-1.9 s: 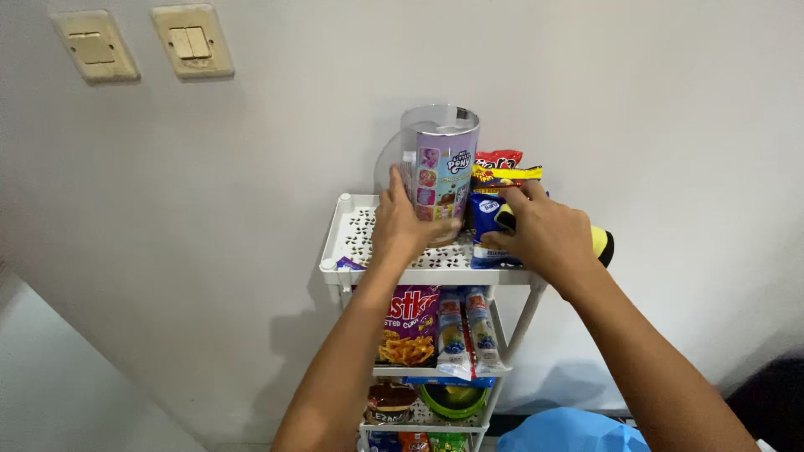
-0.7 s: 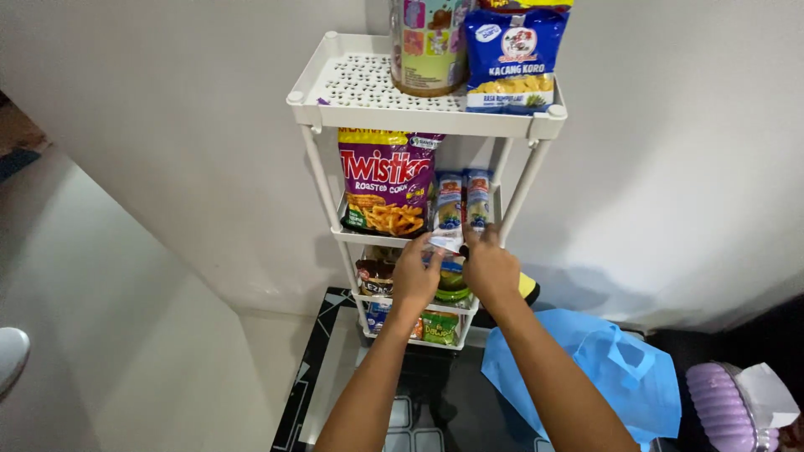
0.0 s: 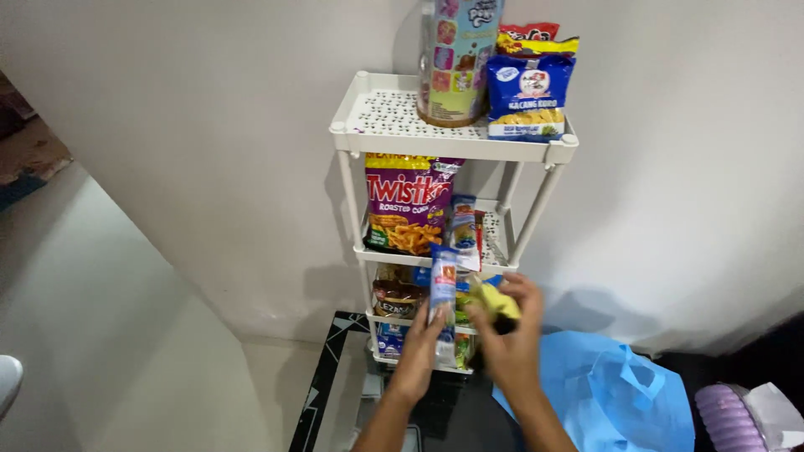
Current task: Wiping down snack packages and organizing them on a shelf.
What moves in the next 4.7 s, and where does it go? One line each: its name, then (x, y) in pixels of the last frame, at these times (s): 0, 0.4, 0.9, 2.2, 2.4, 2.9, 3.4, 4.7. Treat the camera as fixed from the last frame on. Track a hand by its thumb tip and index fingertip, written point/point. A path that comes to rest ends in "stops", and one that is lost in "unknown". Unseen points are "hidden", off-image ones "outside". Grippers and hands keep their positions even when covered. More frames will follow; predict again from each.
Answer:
yellow and black cleaning cloth: (495, 304) (414, 286) (392, 304) (408, 281) (379, 329) (377, 376) (374, 399) (365, 371)
blue and white blueberry snack packet: (442, 295) (425, 374) (400, 383) (400, 352) (379, 288) (370, 331) (383, 325) (386, 364)
left hand: (440, 310)/(438, 294) (412, 338)/(428, 325) (386, 341)/(402, 334) (394, 346)/(393, 316) (357, 323)/(369, 304) (366, 313)/(374, 305) (383, 308)/(391, 311) (373, 356)/(397, 358)
right hand: (473, 309)/(507, 290) (399, 301)/(402, 279) (376, 320)/(387, 294) (414, 271)/(420, 250) (379, 333)/(395, 307) (355, 356)/(362, 336) (361, 372)/(364, 360) (368, 385)/(364, 356)

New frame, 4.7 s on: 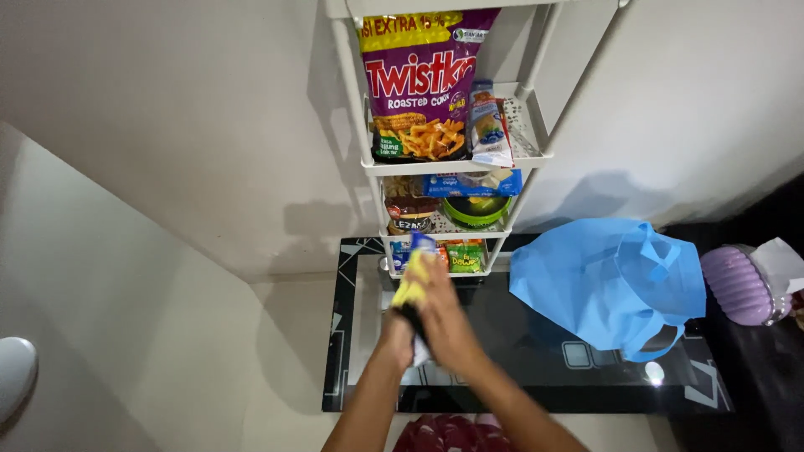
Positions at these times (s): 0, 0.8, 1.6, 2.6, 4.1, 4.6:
yellow and black cleaning cloth: (412, 291) (509, 266) (543, 209) (521, 183) (500, 177) (516, 227)
blue and white blueberry snack packet: (421, 282) (464, 276) (496, 255) outside outside outside
blue and white blueberry snack packet: (487, 126) (487, 126) (487, 126) (487, 126) (487, 126) (509, 148)
left hand: (408, 277)/(430, 275) (475, 289)/(469, 272) (505, 275)/(480, 242) outside (462, 154)/(474, 172) (480, 183)/(487, 187)
right hand: (419, 304)/(407, 278) (532, 218)/(511, 222) (538, 194)/(551, 174) (533, 153)/(541, 131) (495, 179)/(500, 170) (523, 161)/(494, 181)

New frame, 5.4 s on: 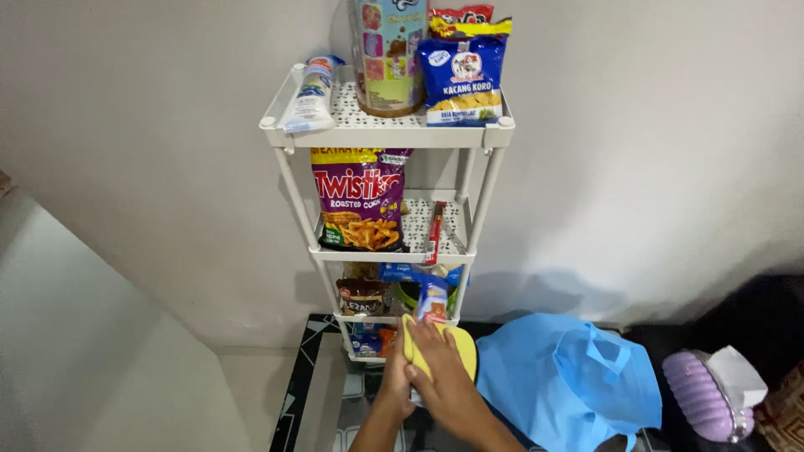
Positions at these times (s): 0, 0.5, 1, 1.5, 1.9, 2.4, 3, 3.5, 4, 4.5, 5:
yellow and black cleaning cloth: (442, 348) (514, 321) (488, 337) (453, 346) (484, 299) (498, 315) (453, 303) (452, 278) (438, 149) (438, 141) (377, 171)
blue and white blueberry snack packet: (313, 94) (313, 94) (313, 94) (313, 94) (313, 94) (313, 94) (313, 94) (313, 94) (313, 94) (299, 74) (311, 78)
blue and white blueberry snack packet: (432, 305) (452, 360) (466, 344) (443, 313) (472, 360) (482, 334) (462, 265) (378, 237) (342, 69) (343, 75) (342, 89)
left hand: (398, 326)/(428, 324) (462, 377)/(445, 326) (468, 382)/(463, 350) (453, 365)/(435, 327) (481, 403)/(484, 353) (490, 374)/(473, 306) (472, 342)/(470, 298) (379, 257)/(356, 213) (330, 71)/(343, 71) (325, 104)/(316, 77) (319, 111)/(317, 89)
right hand: (409, 369)/(408, 324) (542, 286)/(532, 280) (469, 320)/(472, 310) (446, 364)/(454, 326) (480, 312)/(487, 273) (480, 308)/(476, 307) (449, 327)/(453, 296) (450, 259)/(457, 221) (352, 142)/(340, 96) (365, 123)/(359, 93) (363, 146)/(359, 112)

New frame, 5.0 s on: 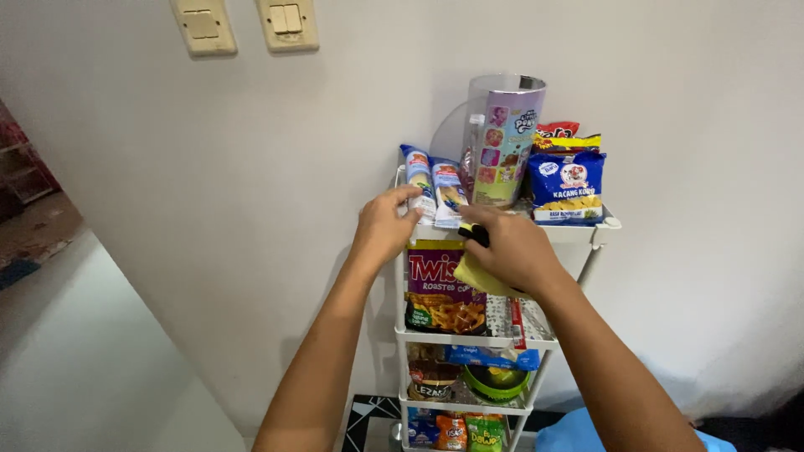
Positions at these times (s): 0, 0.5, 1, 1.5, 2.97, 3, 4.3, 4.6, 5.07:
yellow and black cleaning cloth: (480, 269) (528, 379) (516, 422) (588, 438) (558, 432) (554, 434) (502, 416) (484, 406) (511, 393)
blue and white blueberry snack packet: (418, 182) (431, 194) stops
thin red snack stick: (516, 321) (514, 306) (503, 346) (518, 392) outside (569, 451) (481, 351) (460, 332) (392, 240)
left hand: (422, 210)/(419, 190) (483, 326)/(485, 317) (516, 371)/(514, 364) (522, 421)/(529, 419) outside outside/(537, 450) (486, 366)/(489, 367) (465, 338)/(467, 340) (388, 231)/(391, 221)
right hand: (469, 245)/(462, 213) (515, 332)/(518, 313) (511, 415)/(515, 374) (607, 413)/(587, 402) (565, 411)/(547, 407) (563, 411)/(547, 408) (502, 389)/(488, 394) (488, 384)/(473, 384) (514, 374)/(505, 370)

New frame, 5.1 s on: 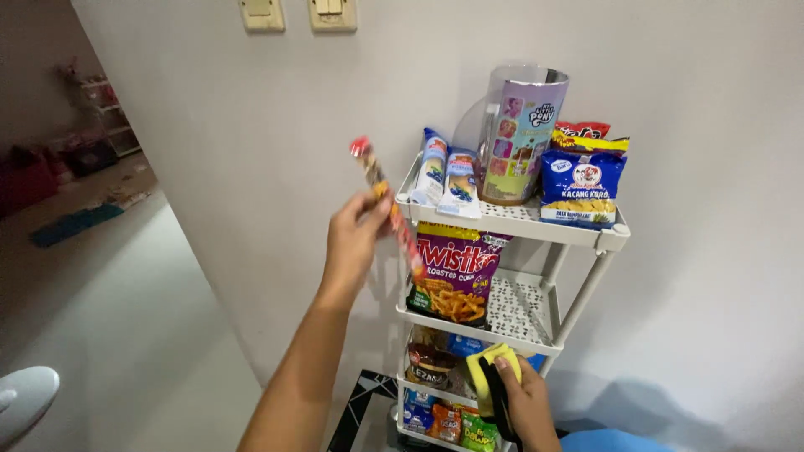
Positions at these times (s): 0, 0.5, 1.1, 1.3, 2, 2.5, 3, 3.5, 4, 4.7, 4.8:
yellow and black cleaning cloth: (494, 379) (495, 261) (533, 246) (532, 247) (497, 298) (470, 342) (518, 417) (583, 414) (563, 392) (574, 418) (568, 420)
thin red snack stick: (388, 208) (436, 168) (436, 175) stops
purple Twistko snack bag: (454, 274) (454, 274) (454, 274) (454, 274) (454, 274) (444, 268) (464, 322) (485, 387) (519, 440) outside outside
left hand: (388, 201)/(394, 194) (438, 150)/(430, 147) (436, 175)/(425, 156) (435, 174)/(430, 162) (386, 261)/(393, 263) (434, 275)/(410, 253) (453, 348)/(435, 307) (471, 394)/(472, 386) (504, 445)/(509, 445) outside/(494, 432) outside/(483, 398)
right hand: (499, 361)/(492, 357) (494, 264)/(494, 229) (449, 212)/(456, 206) (449, 208)/(458, 203) (497, 276)/(509, 261) (454, 305)/(473, 292) (504, 364)/(505, 351) (585, 407)/(592, 393) (552, 386)/(567, 361) (578, 395)/(568, 396) (576, 396)/(566, 399)

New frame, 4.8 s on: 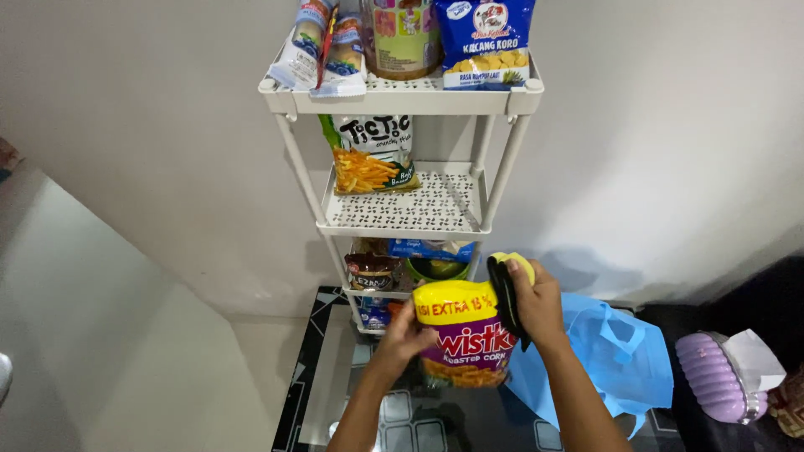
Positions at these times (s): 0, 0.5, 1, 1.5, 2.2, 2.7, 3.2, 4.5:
yellow and black cleaning cloth: (507, 286) (553, 282) (435, 313) (544, 276) (480, 280) (489, 304) (455, 293) (388, 343)
purple Twistko snack bag: (464, 333) (444, 340) (440, 349) (417, 315) (450, 318) (447, 315) (410, 315) (330, 342)
left hand: (436, 328)/(428, 283) (405, 298)/(421, 304) (420, 309)/(435, 307) (374, 282)/(390, 288) (413, 306)/(430, 298) (395, 301)/(410, 295) (426, 375)/(396, 321) (346, 359)/(365, 350)
right hand: (513, 263)/(506, 268) (567, 263)/(555, 258) (442, 321)/(444, 301) (536, 279)/(540, 276) (486, 276)/(489, 253) (497, 281)/(477, 277) (450, 255)/(443, 262) (367, 374)/(383, 336)

